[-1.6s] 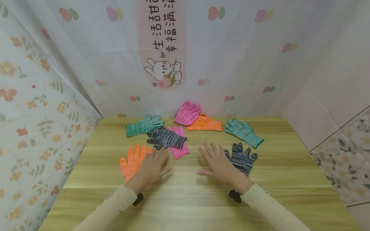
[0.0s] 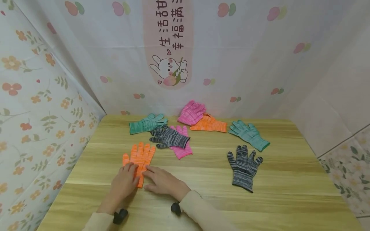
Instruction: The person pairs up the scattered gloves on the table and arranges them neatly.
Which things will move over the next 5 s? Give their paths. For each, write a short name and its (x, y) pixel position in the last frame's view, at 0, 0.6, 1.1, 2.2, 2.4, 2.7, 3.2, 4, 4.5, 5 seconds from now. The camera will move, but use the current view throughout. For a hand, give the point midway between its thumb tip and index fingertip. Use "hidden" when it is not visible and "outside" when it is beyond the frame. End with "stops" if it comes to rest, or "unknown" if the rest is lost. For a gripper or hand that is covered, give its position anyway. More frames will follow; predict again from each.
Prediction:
orange knit glove: (209, 124) (209, 124) (209, 124) (209, 124) (209, 124) (209, 124) (209, 124) (210, 130) (210, 133) (211, 133)
left hand: (139, 172) (130, 172) (131, 176) unknown
right hand: (145, 180) (144, 182) (144, 181) (216, 134) (222, 135) stops

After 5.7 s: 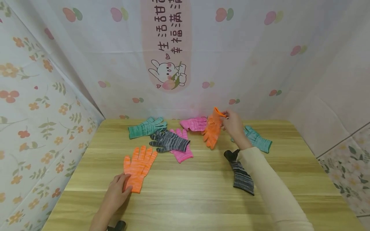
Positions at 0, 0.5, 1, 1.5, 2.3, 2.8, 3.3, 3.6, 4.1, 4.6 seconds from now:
orange knit glove: (213, 128) (186, 127) (148, 138) (139, 155) (138, 162) (137, 166) stops
left hand: (133, 182) (132, 182) (132, 181) (132, 182) (129, 182) (128, 182) (125, 181) (128, 178) stops
right hand: (222, 115) (189, 115) (153, 125) (136, 166) (138, 182) (139, 186) (139, 186) (141, 182) (143, 180) (146, 173)

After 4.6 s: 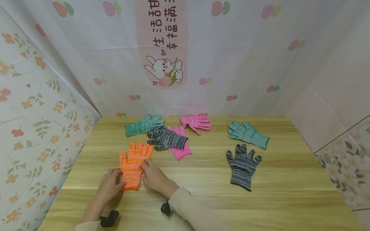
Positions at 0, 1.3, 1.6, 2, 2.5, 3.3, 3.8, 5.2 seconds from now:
left hand: (125, 178) (122, 174) (130, 170) (137, 169) (137, 170) (135, 169) (133, 168) (156, 155)
right hand: (143, 171) (144, 171) (145, 172) (144, 170) (144, 169) (153, 167) (186, 142) (182, 135)

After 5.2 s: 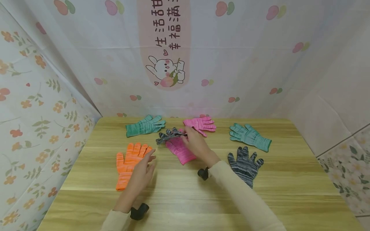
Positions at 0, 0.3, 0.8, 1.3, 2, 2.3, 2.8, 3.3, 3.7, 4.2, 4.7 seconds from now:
black and gray striped glove: (171, 135) (165, 146) (163, 164) (165, 168) stops
pink knit glove: (180, 148) (180, 148) (180, 148) (180, 148) (190, 141) stops
left hand: (157, 156) (157, 151) (158, 174) (160, 178) (163, 180) (163, 181) (161, 182) (161, 179) stops
right hand: (183, 136) (173, 148) (165, 184) (176, 168) (186, 162) (183, 164) (175, 169) (173, 172) (173, 172) (174, 171) (180, 168)

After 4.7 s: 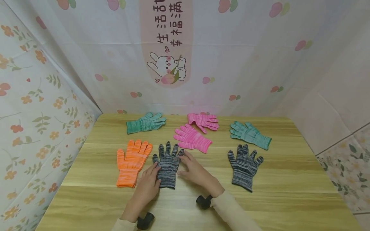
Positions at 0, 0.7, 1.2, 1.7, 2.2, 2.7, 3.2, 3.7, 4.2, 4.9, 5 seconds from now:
black and gray striped glove: (244, 167) (244, 167) (244, 166) (243, 164) (245, 161) (223, 149) (181, 131) (166, 154) (166, 162) stops
right hand: (180, 165) (237, 177) (246, 184) (246, 181) (247, 174) (228, 149) (188, 130) (167, 161) (169, 177) (171, 183) (170, 184)

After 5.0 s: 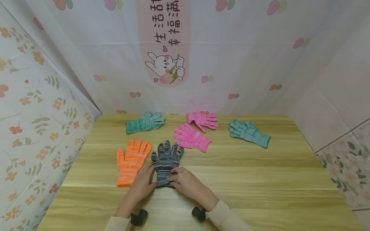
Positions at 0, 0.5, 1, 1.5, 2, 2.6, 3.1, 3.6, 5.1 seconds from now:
left hand: (157, 175) (159, 170) (161, 166) (161, 150) (160, 148) (160, 148) (168, 155) (170, 160) (194, 170)
right hand: (170, 183) (172, 182) (172, 182) (172, 181) (172, 181) (172, 181) (171, 182) (171, 183) (206, 155)

